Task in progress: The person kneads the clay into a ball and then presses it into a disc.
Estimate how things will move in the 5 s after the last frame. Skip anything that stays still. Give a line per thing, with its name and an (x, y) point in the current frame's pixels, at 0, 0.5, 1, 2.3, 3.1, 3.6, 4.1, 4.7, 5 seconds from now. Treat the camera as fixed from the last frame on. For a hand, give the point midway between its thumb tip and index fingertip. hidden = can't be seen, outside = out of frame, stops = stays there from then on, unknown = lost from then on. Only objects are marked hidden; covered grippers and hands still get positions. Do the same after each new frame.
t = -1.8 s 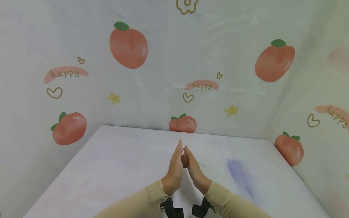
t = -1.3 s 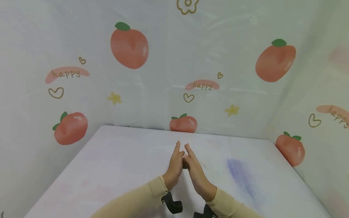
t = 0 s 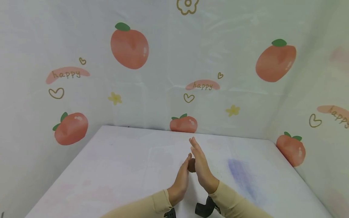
brown clay ball: (192, 165) (185, 164) (189, 163) (194, 164) (188, 164) (189, 164) (188, 164) (189, 161) (184, 162)
left hand: (188, 156) (179, 143) (188, 152) (189, 154) (182, 148) (183, 145) (182, 148) (182, 142) (178, 139)
right hand: (190, 143) (186, 154) (189, 146) (194, 142) (188, 145) (188, 151) (187, 148) (190, 148) (185, 153)

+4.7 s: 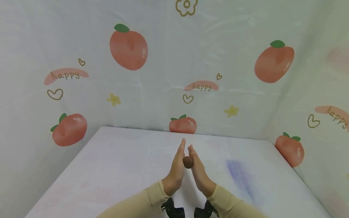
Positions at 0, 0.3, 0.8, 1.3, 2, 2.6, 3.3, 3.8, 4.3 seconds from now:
brown clay ball: (188, 162) (184, 163) (194, 164) (182, 167) (194, 168) (185, 164) (191, 166) (186, 169) (192, 163)
left hand: (181, 143) (177, 140) (188, 153) (177, 142) (190, 155) (180, 145) (187, 148) (180, 150) (187, 152)
right hand: (189, 149) (184, 153) (193, 140) (182, 156) (192, 148) (186, 154) (192, 149) (185, 156) (193, 142)

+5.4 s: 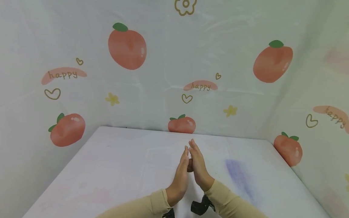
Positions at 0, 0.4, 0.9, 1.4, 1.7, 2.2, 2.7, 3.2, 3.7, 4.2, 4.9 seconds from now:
brown clay ball: (190, 165) (182, 169) (193, 168) (182, 167) (183, 170) (192, 168) (180, 172) (193, 170) (183, 172) (192, 171) (182, 172)
left hand: (185, 151) (175, 143) (187, 156) (173, 140) (176, 147) (187, 153) (174, 144) (186, 156) (175, 143) (186, 157) (176, 141)
right hand: (189, 144) (182, 157) (194, 142) (183, 155) (183, 152) (194, 142) (180, 161) (193, 143) (183, 159) (193, 142) (184, 159)

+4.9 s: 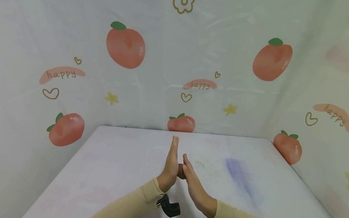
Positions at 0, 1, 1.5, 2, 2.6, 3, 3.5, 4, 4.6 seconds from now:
brown clay ball: (181, 171) (183, 170) (190, 172) (188, 171) (186, 168) (194, 167) (179, 168) (189, 169) (184, 168)
left hand: (175, 140) (177, 140) (185, 156) (182, 147) (178, 146) (188, 155) (174, 139) (185, 156) (179, 146)
right hand: (183, 158) (184, 157) (191, 144) (188, 152) (186, 154) (193, 142) (180, 159) (190, 143) (184, 153)

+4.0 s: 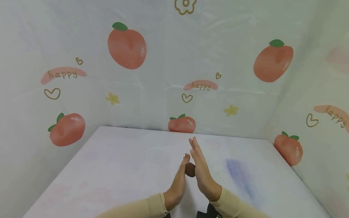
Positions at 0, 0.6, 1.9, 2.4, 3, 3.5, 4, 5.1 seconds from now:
brown clay ball: (190, 170) (185, 169) (183, 169) (194, 168) (184, 169) (194, 165) (183, 165) (186, 165)
left hand: (185, 157) (180, 147) (178, 145) (189, 154) (180, 145) (188, 154) (176, 139) (179, 139)
right hand: (191, 143) (185, 154) (183, 158) (194, 144) (184, 155) (196, 137) (185, 153) (188, 151)

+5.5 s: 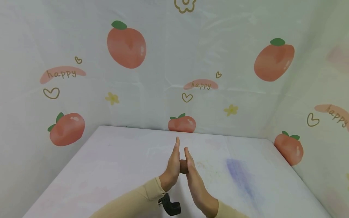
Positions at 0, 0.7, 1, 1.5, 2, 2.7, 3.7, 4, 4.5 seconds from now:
brown clay ball: (183, 167) (192, 169) (191, 169) (186, 167) (184, 166) (193, 169) (185, 169) (190, 168) (189, 167)
left hand: (177, 141) (186, 154) (185, 151) (179, 142) (178, 141) (189, 152) (179, 146) (185, 153) (184, 146)
right hand: (186, 153) (196, 141) (193, 145) (188, 151) (187, 151) (195, 140) (189, 152) (195, 142) (191, 148)

